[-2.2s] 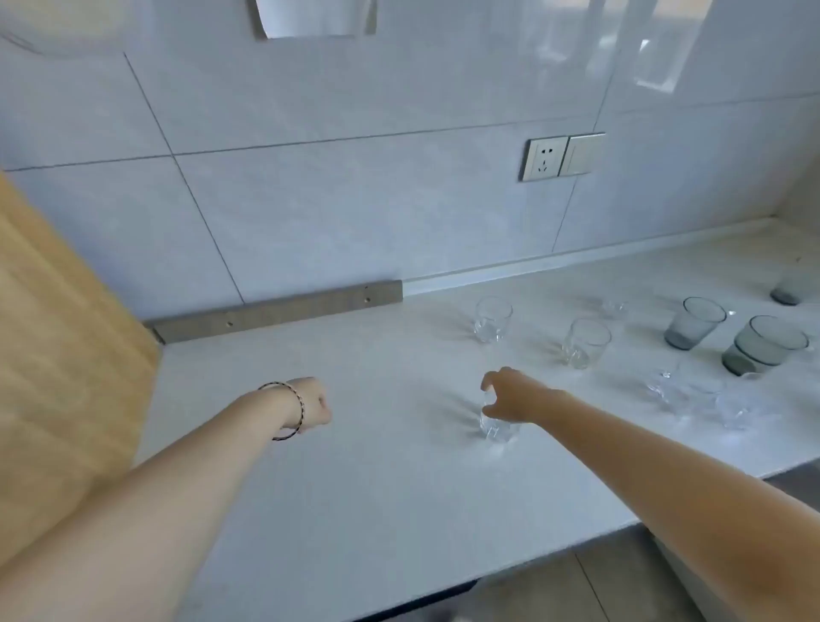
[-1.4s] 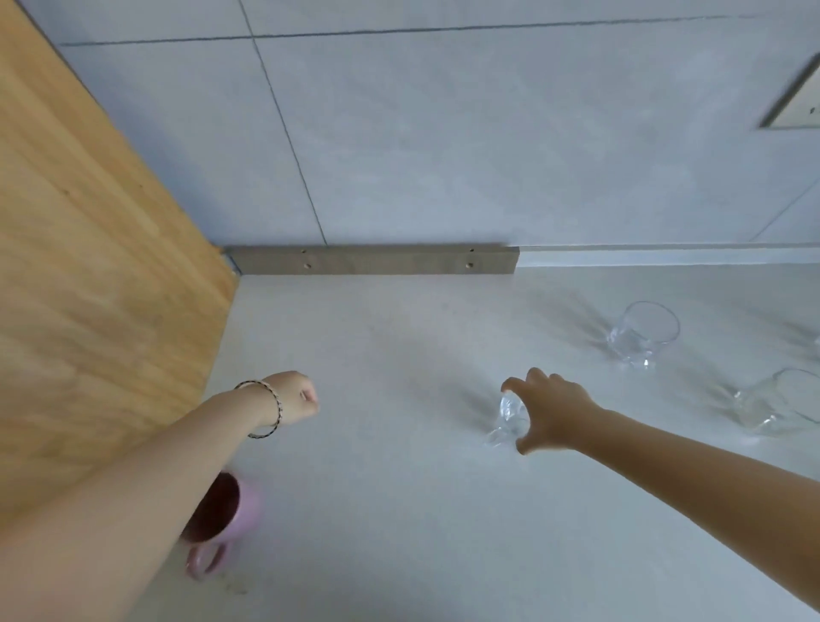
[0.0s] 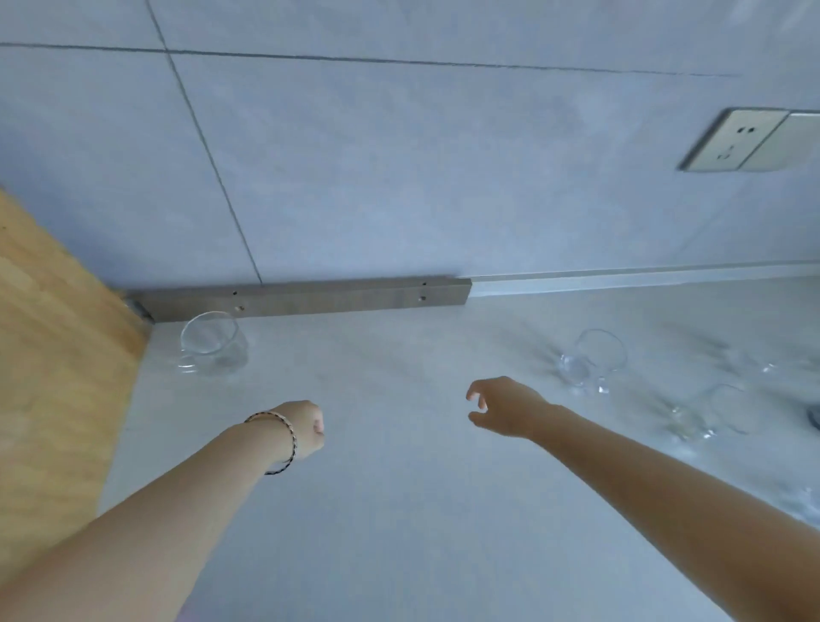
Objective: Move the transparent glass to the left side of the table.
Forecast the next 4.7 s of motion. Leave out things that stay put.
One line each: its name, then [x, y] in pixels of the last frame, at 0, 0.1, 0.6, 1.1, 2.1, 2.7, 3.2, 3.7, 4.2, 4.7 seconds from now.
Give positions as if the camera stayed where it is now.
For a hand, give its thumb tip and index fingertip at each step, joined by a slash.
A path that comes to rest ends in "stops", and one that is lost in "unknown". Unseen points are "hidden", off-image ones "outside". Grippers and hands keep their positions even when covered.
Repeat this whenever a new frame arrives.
clear glass mug: [592, 359] [592, 359] [586, 357] [472, 394] [307, 329] stops
pink ceramic mug: outside outside outside outside outside outside [157, 603] [204, 410] [184, 397] [190, 404]
left hand: [316, 427]/[321, 438] [357, 431]/[360, 444] [433, 435]/[432, 442] [331, 436]/[330, 440] [221, 450]/[223, 458] outside/[134, 600] outside/[124, 603] [186, 446]/[193, 388] [244, 421]/[249, 375] [476, 476]/[473, 474]
right hand: [471, 412]/[467, 397] [533, 399]/[530, 382] [570, 360]/[601, 336] [484, 416]/[451, 370] [340, 389]/[315, 359] [348, 532]/[335, 512] [376, 522]/[363, 503] [376, 464]/[372, 447] [387, 466]/[385, 450] [590, 485]/[575, 467]

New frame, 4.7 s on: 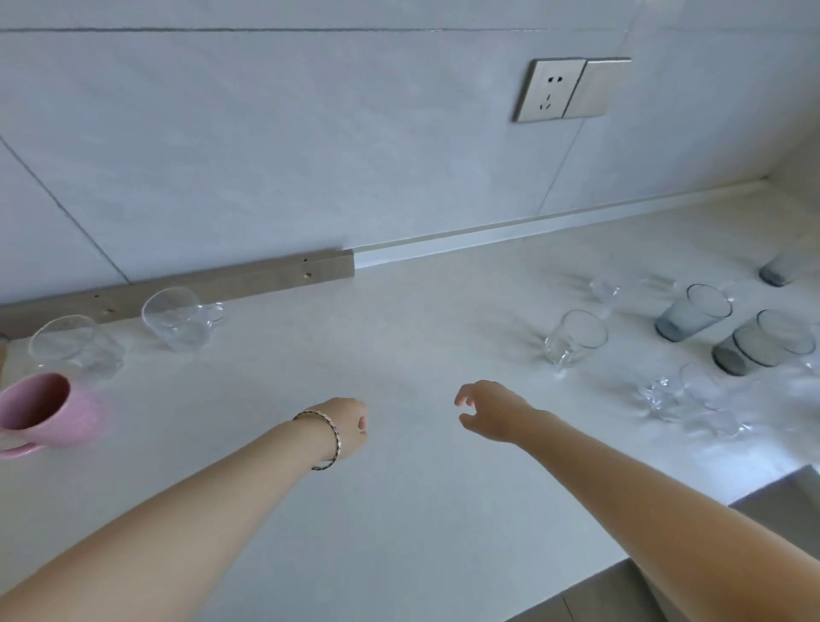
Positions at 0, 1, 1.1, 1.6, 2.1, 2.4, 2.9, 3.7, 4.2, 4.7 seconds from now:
yellowish clear glass mug: [575, 339] [453, 347] [397, 341] [276, 302] stops
clear glass mug: [679, 392] [679, 392] [679, 392] [679, 392] [679, 392] [679, 392] [662, 393] [479, 349] [341, 294] [344, 292]
left hand: [359, 425]/[361, 425] [311, 425]/[313, 430] [275, 429]/[278, 433] [190, 422]/[197, 425] [237, 418]/[232, 413] [386, 392]/[387, 396] [533, 393]/[525, 398] [340, 414]/[339, 418] [242, 398]/[252, 405] [300, 393]/[306, 402]
right hand: [462, 412]/[455, 401] [449, 362]/[447, 315] [386, 354]/[394, 309] [253, 316]/[270, 272] [340, 359]/[344, 345] [501, 368]/[494, 360] [684, 411]/[664, 367] [491, 369]/[473, 326] [335, 307]/[339, 270] [410, 346]/[408, 328]

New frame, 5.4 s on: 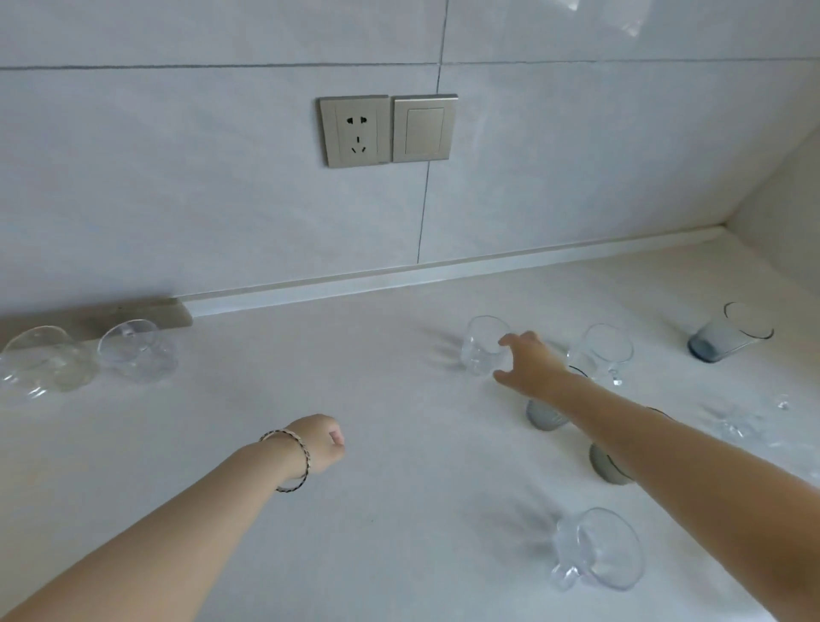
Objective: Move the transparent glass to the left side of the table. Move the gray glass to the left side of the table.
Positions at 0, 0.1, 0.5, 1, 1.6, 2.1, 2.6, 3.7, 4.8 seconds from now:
clear glass mug: [484, 345] [485, 344] [476, 346] [345, 392] [228, 338] stops
clear glass mug: [598, 549] [598, 549] [598, 549] hidden hidden hidden [583, 527] [80, 543] outside
left hand: [335, 440]/[340, 441] [345, 439]/[347, 443] [314, 433]/[319, 436] [206, 446]/[218, 448] [90, 458]/[102, 465] [146, 465]/[158, 465] [340, 528]/[346, 533] outside outside
right hand: [495, 372]/[500, 339] [492, 365]/[503, 314] [476, 370]/[473, 319] [331, 417]/[324, 357] [213, 364]/[216, 309] [304, 433]/[306, 408] [564, 567]/[572, 490] [16, 615]/[23, 516] outside

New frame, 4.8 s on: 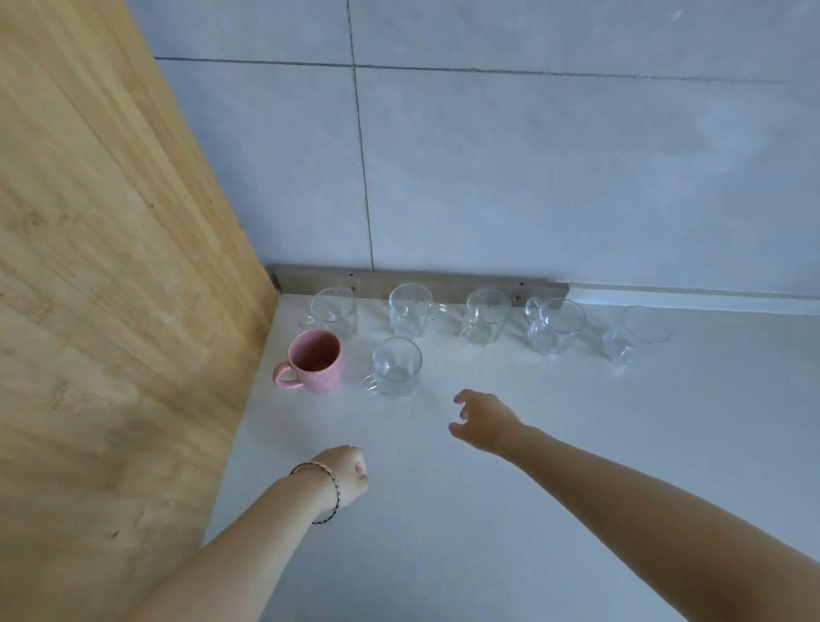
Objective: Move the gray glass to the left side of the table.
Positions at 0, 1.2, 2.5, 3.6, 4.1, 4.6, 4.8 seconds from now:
ribbed gray glass: hidden outside [520, 385] [479, 367] stops
left hand: [357, 472]/[358, 479] outside [432, 460]/[434, 464] [672, 465]/[679, 480] outside outside outside
right hand: [450, 423]/[457, 398] outside [527, 404]/[521, 350] outside outside outside outside

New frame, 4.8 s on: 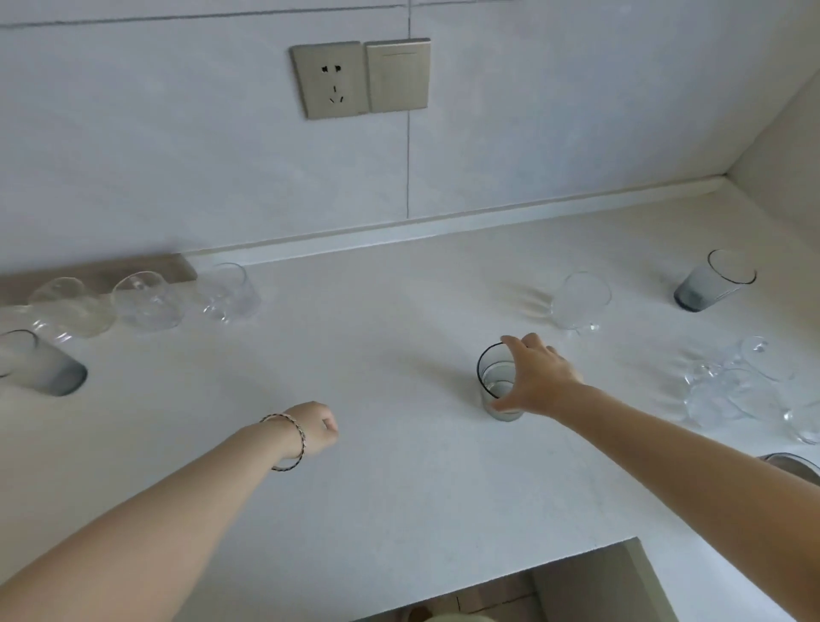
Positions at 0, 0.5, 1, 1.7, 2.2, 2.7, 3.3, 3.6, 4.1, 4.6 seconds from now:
wide gray-green glass: [502, 381] [205, 378] [123, 356] [131, 355] stops
clear glass mug: [580, 301] [580, 301] [580, 301] [580, 301] [571, 301] [571, 306] [316, 339] [239, 337] [237, 344] [237, 344]
left hand: [330, 427]/[336, 435] [76, 470]/[94, 473] outside/[18, 479] [272, 392]/[279, 394] [426, 379]/[429, 385] [396, 378]/[395, 383] [182, 442]/[188, 446] [108, 465]/[111, 466] [161, 443]/[172, 446] [436, 407]/[437, 413]
right hand: [491, 400]/[502, 337] [169, 405]/[187, 332] [76, 383]/[114, 312] [398, 378]/[408, 361] [574, 306]/[595, 267] [558, 305]/[583, 276] [297, 365]/[294, 310] [221, 359]/[218, 306] [280, 389]/[281, 345] [593, 412]/[591, 392]

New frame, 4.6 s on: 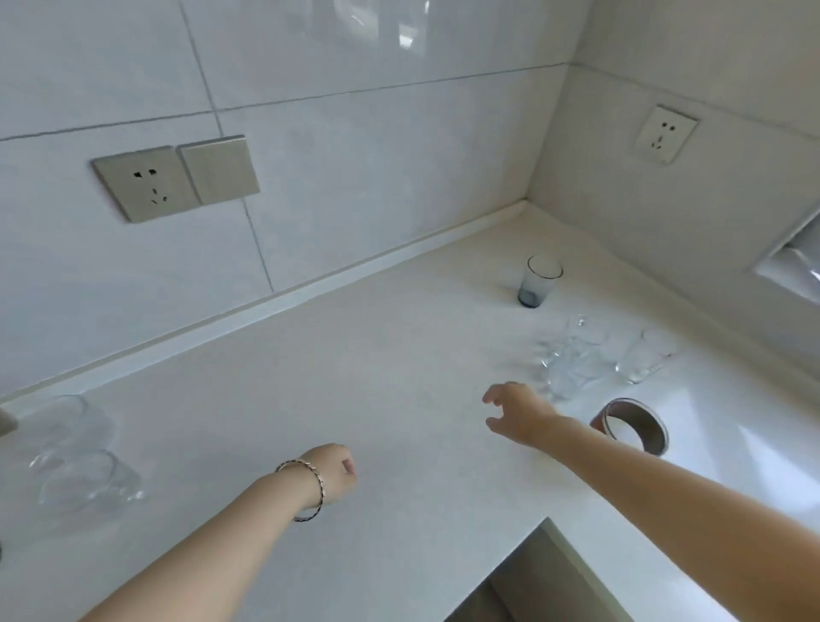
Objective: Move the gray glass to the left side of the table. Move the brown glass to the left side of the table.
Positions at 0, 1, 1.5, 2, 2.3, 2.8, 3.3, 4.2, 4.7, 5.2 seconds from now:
clear glass mug: [570, 369] [543, 380] [244, 532] outside outside outside outside hidden hidden hidden
glass with brown sleeve: [629, 430] [629, 430] [629, 430] [629, 430] [629, 430] [629, 430] [629, 430] [629, 430] [623, 438] [619, 444]
left hand: [352, 468]/[355, 474] [395, 472]/[398, 478] outside outside outside outside outside [403, 589]/[402, 608] [480, 447]/[483, 457] [466, 431]/[473, 436]
right hand: [489, 420]/[483, 403] [536, 397]/[556, 357] [244, 576]/[247, 482] outside outside outside outside [612, 596]/[614, 568] [624, 453]/[651, 396] [616, 448]/[623, 401]

